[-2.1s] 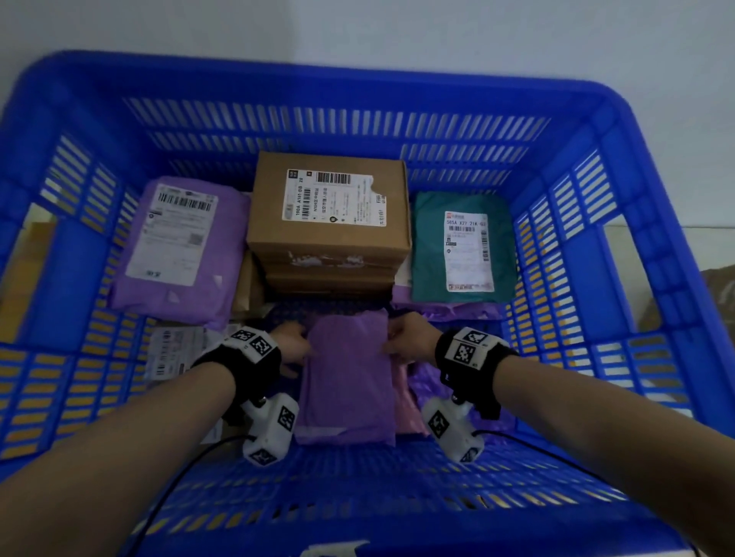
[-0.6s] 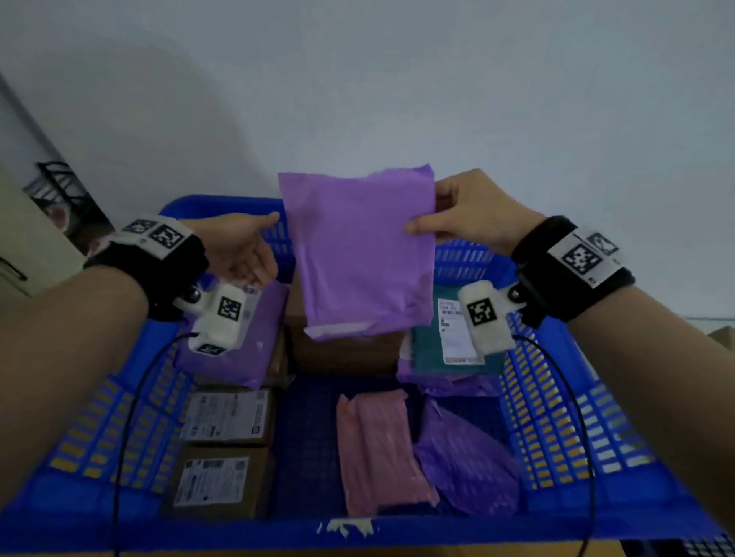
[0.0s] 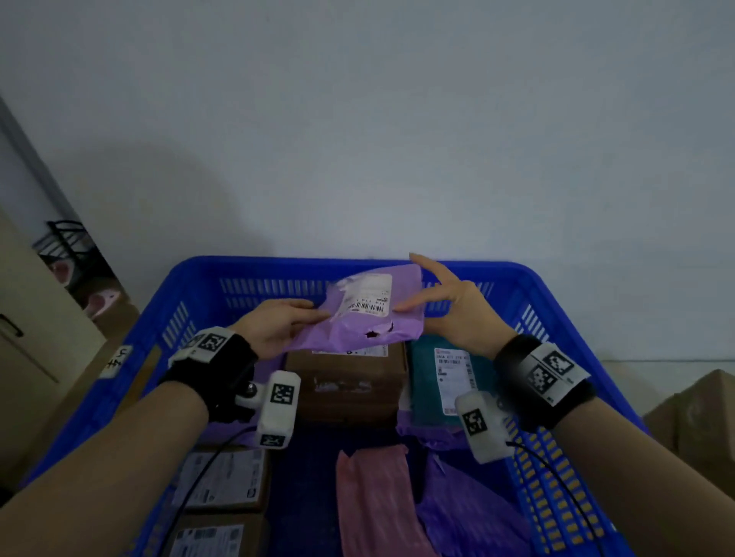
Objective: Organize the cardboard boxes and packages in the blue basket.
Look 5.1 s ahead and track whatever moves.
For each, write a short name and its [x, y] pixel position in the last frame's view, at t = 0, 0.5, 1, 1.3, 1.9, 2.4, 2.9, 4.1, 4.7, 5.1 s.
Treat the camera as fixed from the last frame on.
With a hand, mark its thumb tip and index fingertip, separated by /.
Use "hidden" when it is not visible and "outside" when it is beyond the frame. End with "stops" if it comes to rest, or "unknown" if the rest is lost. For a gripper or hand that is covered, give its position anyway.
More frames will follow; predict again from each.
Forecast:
large purple mailer bag: [362, 308] [363, 335] [366, 297] [371, 320] [351, 336] [343, 333] [336, 344] stops
pink mailer bag: [379, 503] [379, 503] [379, 503] [379, 503] [379, 503] [379, 503] [379, 503] [384, 486] [374, 453] [373, 444]
left hand: [327, 317]/[326, 310] [340, 316]/[341, 295] [346, 264]/[329, 211] [330, 300]/[310, 288] [298, 334]/[295, 335] [303, 343]/[298, 340] [257, 354]/[279, 379] [364, 478]/[360, 476] [367, 419]/[374, 420] [375, 379]/[384, 376]
right hand: [405, 327]/[394, 306] [400, 293]/[390, 261] [416, 284]/[406, 266] [420, 326]/[420, 308] [400, 346]/[409, 349] [391, 314]/[404, 309] [412, 331]/[413, 334] [401, 478]/[404, 468] [397, 415]/[394, 413] [389, 369]/[394, 382]

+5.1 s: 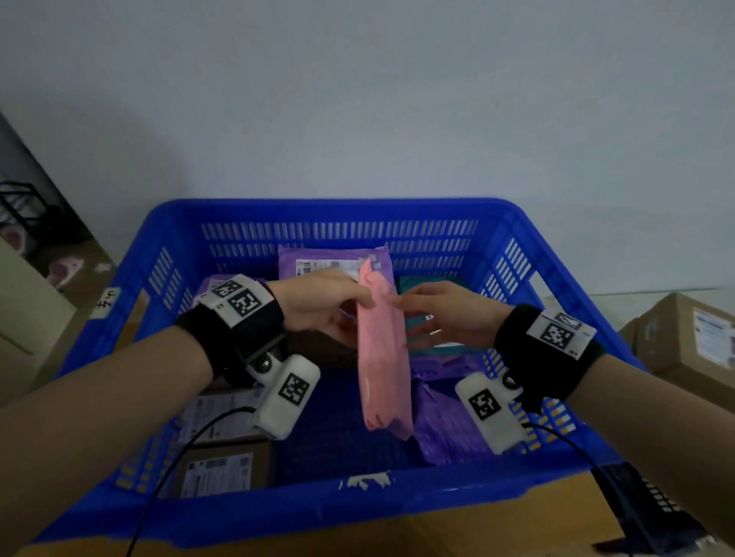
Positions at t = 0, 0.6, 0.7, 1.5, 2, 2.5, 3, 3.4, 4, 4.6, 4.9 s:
pink mailer bag: [382, 350] [390, 283] [392, 279] [438, 265] [457, 275] [473, 310] [454, 287] [454, 293] [447, 288] stops
small purple mailer bag: [446, 425] [446, 425] [446, 425] [446, 425] [446, 425] [446, 425] [446, 425] [446, 425] [455, 432] [453, 433] [430, 420]
left hand: [373, 307]/[380, 307] [382, 246]/[387, 254] [378, 252]/[385, 250] [396, 259]/[399, 260] [422, 274]/[417, 267] [446, 331]/[440, 331] [431, 334]/[414, 314] [426, 343]/[414, 324] [406, 403]/[405, 400] [431, 420]/[424, 416] [407, 406]/[405, 394]
right hand: [386, 297]/[390, 312] [389, 242]/[380, 256] [396, 247]/[392, 244] [459, 236]/[440, 236] [495, 279]/[492, 266] [508, 303]/[498, 305] [469, 308]/[476, 304] [455, 308]/[457, 296] [451, 421]/[457, 418] [456, 398]/[448, 401] [443, 394]/[443, 395]

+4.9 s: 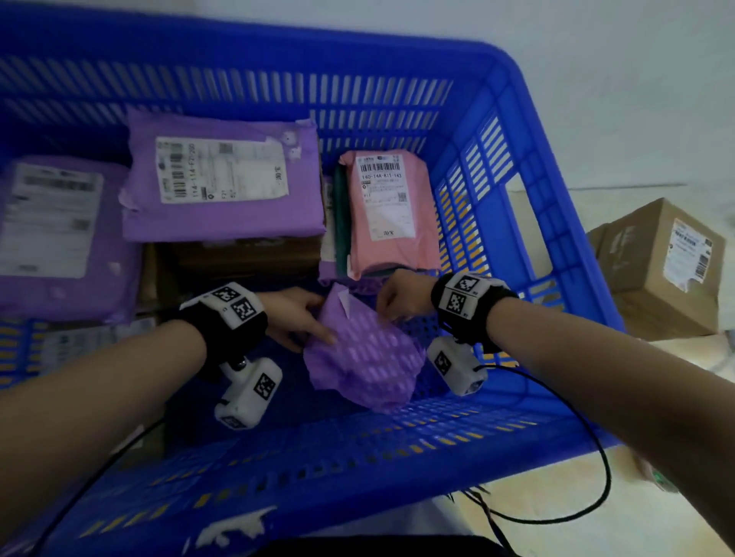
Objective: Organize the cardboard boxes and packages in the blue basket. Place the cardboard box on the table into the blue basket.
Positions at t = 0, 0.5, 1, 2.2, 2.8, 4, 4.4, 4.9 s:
small purple mailer bag: [363, 350] [321, 314] [335, 174] [410, 156] [405, 184] [426, 209] stops
left hand: [336, 339]/[337, 321] [284, 275]/[292, 260] [260, 193]/[270, 140] [387, 198]/[380, 165] [387, 226]/[392, 218] [404, 182]/[413, 173] [552, 85]/[565, 65] outside
right hand: [381, 320]/[381, 322] [353, 274]/[352, 265] [376, 179]/[376, 152] [475, 161]/[487, 147] [405, 222]/[435, 172] [420, 201]/[439, 162] [594, 132]/[632, 89] outside

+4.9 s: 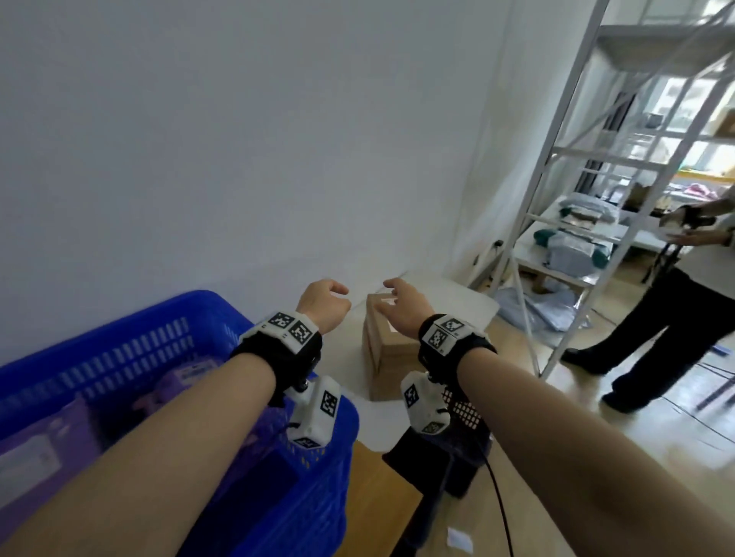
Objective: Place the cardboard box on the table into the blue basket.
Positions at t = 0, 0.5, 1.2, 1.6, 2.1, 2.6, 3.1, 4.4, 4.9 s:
cardboard box with white label: [390, 325] [390, 325] [401, 296] [365, 234] [144, 269] outside outside outside [241, 538]
left hand: [348, 304]/[351, 295] [390, 324]/[386, 326] [397, 306]/[383, 315] [356, 250]/[340, 260] [113, 277]/[71, 283] outside outside outside outside
right hand: [376, 301]/[387, 284] [429, 321]/[437, 314] [425, 304]/[421, 303] [398, 239]/[394, 231] [215, 268]/[206, 253] [108, 345]/[97, 350] [92, 365]/[83, 375] [230, 497]/[231, 504] [259, 493]/[256, 464]

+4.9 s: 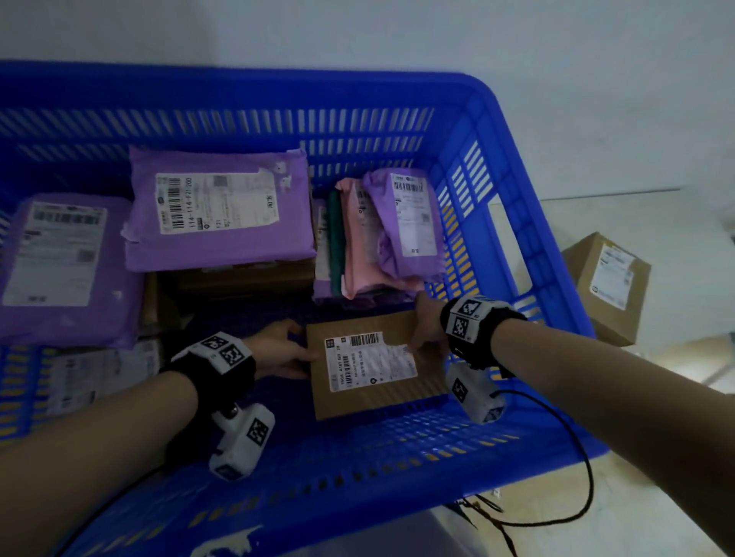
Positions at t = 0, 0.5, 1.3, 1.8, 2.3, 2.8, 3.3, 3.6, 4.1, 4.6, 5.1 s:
cardboard box with white label: [377, 365] [394, 374] [402, 369] stops
cardboard box with yellow-marked label: [604, 285] [604, 285] [604, 285] [604, 285] [604, 285] [605, 291] [701, 246] outside outside [218, 144] [159, 117]
left hand: [317, 359]/[310, 335] [339, 367]/[342, 333] [401, 158]/[407, 120] outside [642, 271]/[629, 261] [583, 300]/[568, 295] [675, 258]/[660, 250] outside [533, 106]/[469, 6] [144, 265]/[58, 64] [81, 115]/[78, 84]
right hand: [408, 346]/[412, 313] [402, 356]/[386, 320] [486, 191]/[489, 127] outside [698, 308]/[699, 284] [617, 317]/[622, 303] [702, 292]/[726, 258] outside [637, 192]/outside [302, 248]/[282, 120] [239, 169]/[208, 39]

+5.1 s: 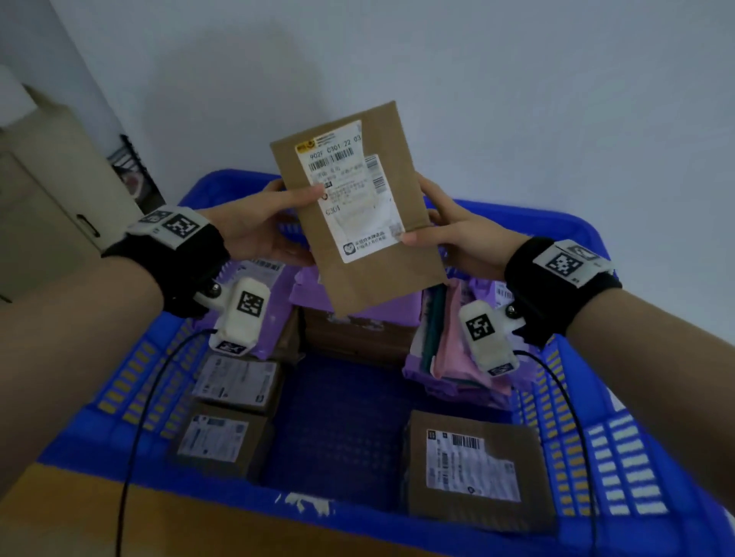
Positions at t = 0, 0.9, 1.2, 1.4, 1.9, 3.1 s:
cardboard box with yellow-marked label: [358, 209] [344, 199] [343, 296] [342, 362] [327, 426] [338, 444]
left hand: [338, 200]/[322, 189] [237, 186]/[277, 194] [242, 282]/[288, 283] [254, 325]/[286, 326] [273, 390]/[297, 377] [305, 397]/[319, 395]
right hand: [397, 242]/[398, 175] [417, 237]/[409, 229] [434, 309]/[417, 294] [419, 351]/[408, 341] [401, 397]/[385, 386] [402, 414]/[375, 402]

